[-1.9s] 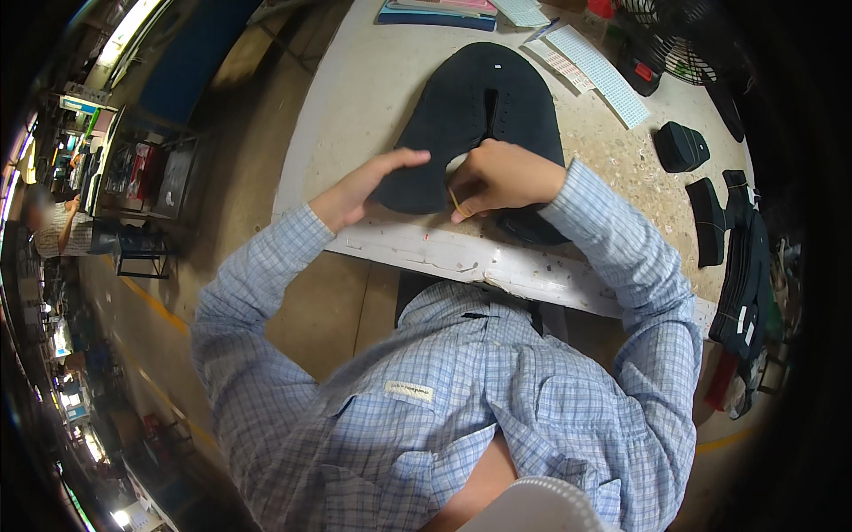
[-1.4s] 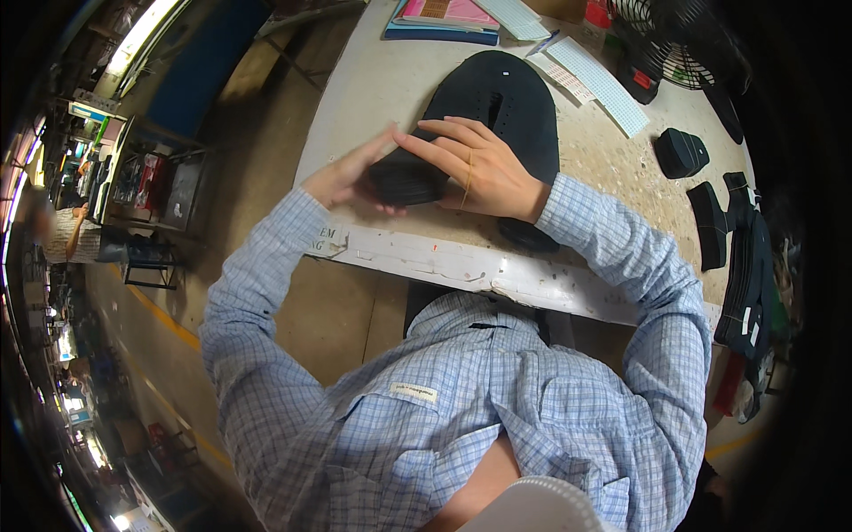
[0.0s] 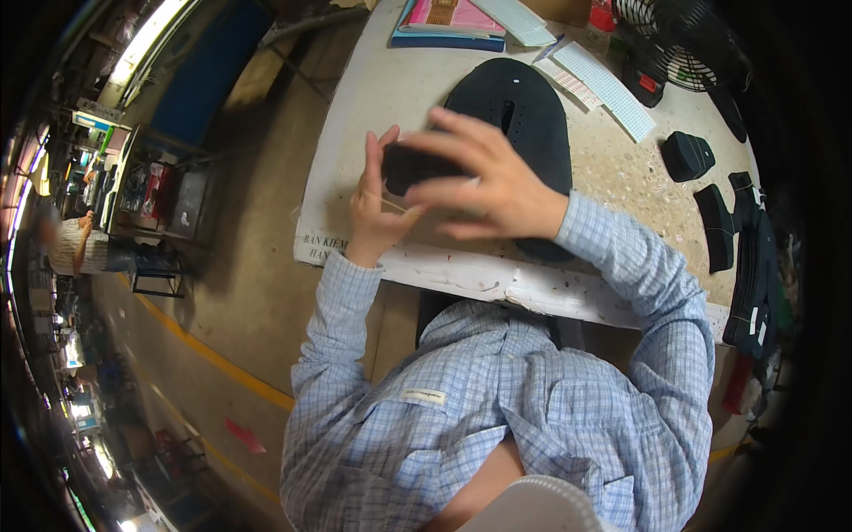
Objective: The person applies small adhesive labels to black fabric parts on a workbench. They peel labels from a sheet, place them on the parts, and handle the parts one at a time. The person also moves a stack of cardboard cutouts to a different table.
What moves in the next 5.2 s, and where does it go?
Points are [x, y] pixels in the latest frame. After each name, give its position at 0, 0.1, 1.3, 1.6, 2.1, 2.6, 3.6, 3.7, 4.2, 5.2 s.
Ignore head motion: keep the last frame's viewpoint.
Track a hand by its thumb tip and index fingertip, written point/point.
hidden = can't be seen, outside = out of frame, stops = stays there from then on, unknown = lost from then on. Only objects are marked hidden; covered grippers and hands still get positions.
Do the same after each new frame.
stack of black U-shaped shoe uppers: [503, 120] [504, 125] [497, 142] [495, 143] [496, 144] [508, 152] [783, 306] hidden [777, 288] [780, 292]
yellow rubber band: [397, 205] [399, 203] [441, 178] [442, 181] [446, 188] [440, 191] [704, 335] [760, 345] [761, 323] [756, 322]
bundle of curved black fabric strips: [715, 227] [715, 227] [715, 227] [715, 227] [715, 227] [715, 227] [715, 227] [715, 227] [715, 227] [720, 211]
left hand: [440, 202]/[370, 129] [434, 201]/[372, 134] [435, 220]/[393, 188] [436, 224]/[405, 199] [435, 241]/[432, 203] [401, 161]/[439, 191] [709, 301]/[689, 312] [765, 312]/[743, 318] [771, 313]/[756, 286] [685, 177]/[653, 139]
right hand: [446, 223]/[423, 184] [440, 256]/[408, 222] [454, 230]/[457, 185] [456, 225]/[470, 197] [474, 259]/[475, 232] [586, 190]/[567, 185] [765, 311]/[783, 246] unknown

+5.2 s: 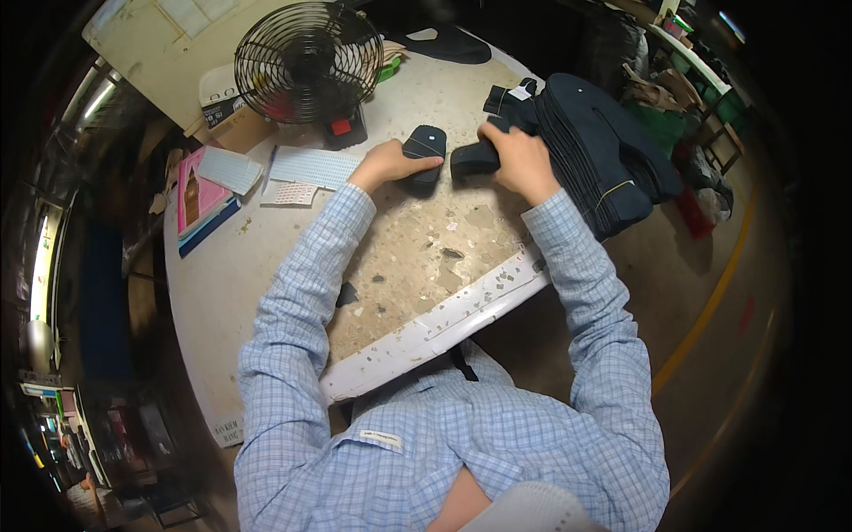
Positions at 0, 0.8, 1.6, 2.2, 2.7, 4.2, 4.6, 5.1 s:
bundle of small rounded black fabric pieces: [423, 154] [438, 172] [446, 143] [652, 190] [645, 165] stops
bundle of curved black fabric strips: [479, 156] [522, 108] [515, 110] stops
printed box with white bowl inside: [220, 90] [220, 90] [220, 90] [220, 90] [220, 90] [224, 233] [225, 265] [242, 257]
brown cardboard box: [240, 129] [240, 129] [240, 129] [240, 129] [240, 129] [240, 129] [229, 115] [243, 110]
blue pen-like tool: hidden hidden hidden hidden hidden [239, 235] [238, 271] [235, 252]
left hand: [437, 160]/[398, 154] [437, 160]/[420, 166] [441, 140]/[442, 140] [586, 256]/[615, 211] [534, 292]/[560, 252] [194, 287]/[191, 270] [213, 311]/[203, 292] [168, 282]/[147, 266]
right hand: [492, 170]/[479, 130] [541, 92]/[504, 87] [487, 98]/[482, 51] [663, 217]/[661, 217] [664, 202]/[664, 203] [313, 179]/[310, 176] [230, 147]/[223, 137] [256, 149]/[244, 133]

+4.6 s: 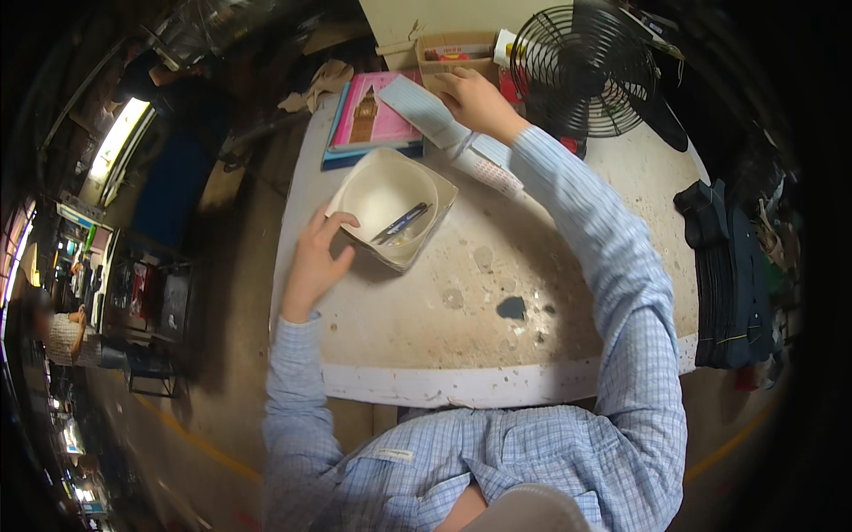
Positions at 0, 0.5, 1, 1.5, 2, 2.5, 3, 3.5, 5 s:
brown cardboard box: [457, 60] [459, 62] [456, 59] [449, 59] [455, 67] [466, 67] [456, 77] stops
bunch of white paper slips: hidden hidden hidden hidden [439, 16] [385, 189] [369, 198] [364, 211] hidden
blue pen-like tool: [402, 222] [405, 202] stops
left hand: [353, 249]/[355, 225] [322, 195]/[304, 164] [470, 47]/[473, 46] [471, 64]/[468, 57] [429, 5]/[423, 6] [387, 169]/[381, 165] [378, 203]/[371, 188] [374, 211]/[368, 201] [400, 224]/[387, 209]
right hand: [446, 93]/[441, 78] [455, 106]/[451, 85] [447, 117]/[443, 87] [448, 115]/[442, 94] [452, 112]/[443, 81] [420, 91]/[413, 72] [407, 193]/[401, 190] [415, 210]/[400, 188] [460, 162]/[451, 155]

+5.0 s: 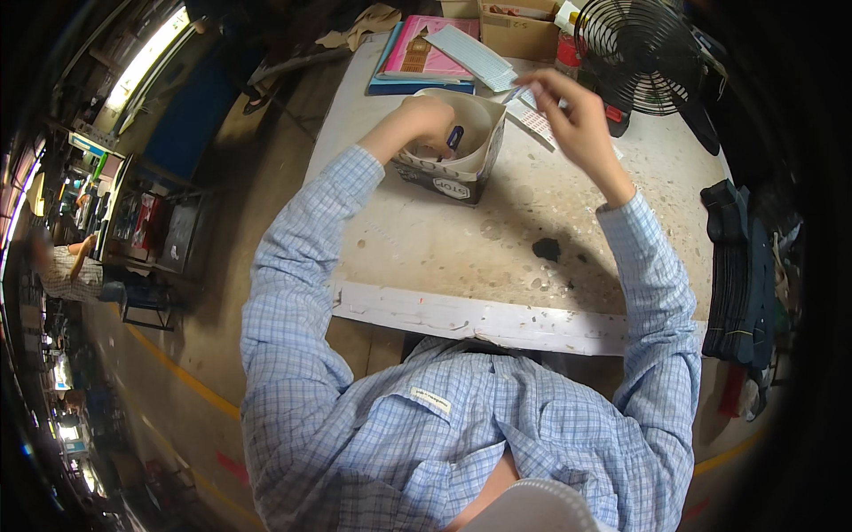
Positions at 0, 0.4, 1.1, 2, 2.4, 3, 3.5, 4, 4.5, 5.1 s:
printed box with white bowl inside: [449, 146] [450, 145] [454, 147] [446, 139] [443, 137] [429, 87] outside [516, 7] outside hidden
bunch of white paper slips: hidden [441, 146] [441, 146] hidden hidden [428, 82] hidden hidden hidden hidden
blue pen-like tool: [455, 137] [438, 127] [464, 102] hidden hidden hidden hidden hidden hidden hidden
left hand: [442, 155]/[430, 138] [432, 132]/[430, 116] [454, 132]/[457, 114] [434, 144]/[432, 140] [430, 143]/[432, 137] [375, 23]/[374, 16] [471, 110]/[469, 107] [478, 112]/[476, 110] [479, 114]/[476, 110] [477, 108]/[475, 101]
right hand: [524, 94]/[515, 88] [457, 203]/[467, 182] [456, 194]/[464, 180] [451, 190]/[460, 176] [448, 184]/[461, 169] [454, 126]/[471, 113] outside outside outside outside

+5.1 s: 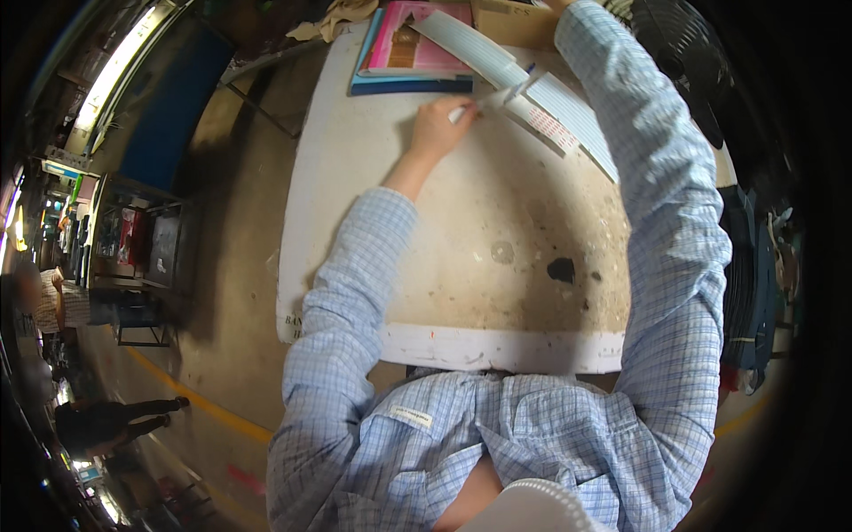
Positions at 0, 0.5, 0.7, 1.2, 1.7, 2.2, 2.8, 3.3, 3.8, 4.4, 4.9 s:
thin pen refill: hidden [676, 201] [642, 204] [624, 206] [618, 210] [623, 211] [612, 178] [594, 179] [595, 181] [622, 199] [598, 220]
small white paper label: hidden [598, 220] [598, 220] [597, 220] hidden hidden [593, 214] [568, 189] [571, 193] [591, 216] hidden
left hand: [476, 107]/[473, 99] [594, 178]/[582, 175] [576, 155]/[567, 164] [586, 218]/[584, 212] [580, 253]/[588, 230] [580, 252]/[590, 231] [563, 219]/[572, 201] [557, 219]/[563, 203] [553, 217]/[562, 203] [563, 259]/[576, 241] [561, 271]/[573, 256]
right hand: outside [702, 167]/[636, 186] [639, 173]/[612, 194] [602, 187]/[593, 207] [598, 192]/[592, 203] [602, 190]/[601, 210] [597, 160]/[590, 182] [566, 168]/[569, 188] [570, 166]/[572, 182] [591, 181]/[587, 196] [569, 210]/[572, 225]

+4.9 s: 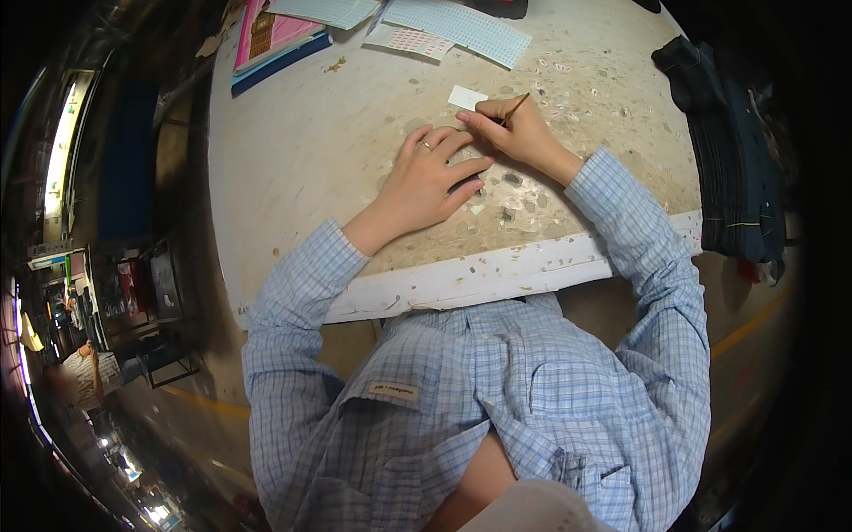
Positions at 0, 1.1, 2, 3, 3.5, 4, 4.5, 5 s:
thin pen refill: [506, 116] [466, 121] outside hidden hidden hidden hidden hidden
small white paper label: hidden hidden [491, 119] [461, 97] [767, 178] [764, 189] [766, 209] [762, 216]
small white paper label: [466, 98] [466, 98] [466, 98] [453, 124] [485, 105] [635, 153] [663, 197] [684, 199]
small white paper label: [469, 154] hidden [462, 138] [458, 128] [484, 112] [629, 168] [656, 213] [679, 215]
left hand: [476, 185]/[487, 165] [462, 147]/[473, 119] outside [459, 138]/[449, 112] [478, 119]/[477, 94] [621, 162]/[617, 151] [650, 204]/[647, 192] [676, 205]/[668, 196]
right hand: [461, 116]/[479, 132] [463, 114]/[484, 126] [511, 108]/[518, 108] [468, 102]/[470, 85] [772, 179]/[770, 164] [768, 190]/[769, 181] [770, 206]/[770, 201] [789, 225]/[791, 211]

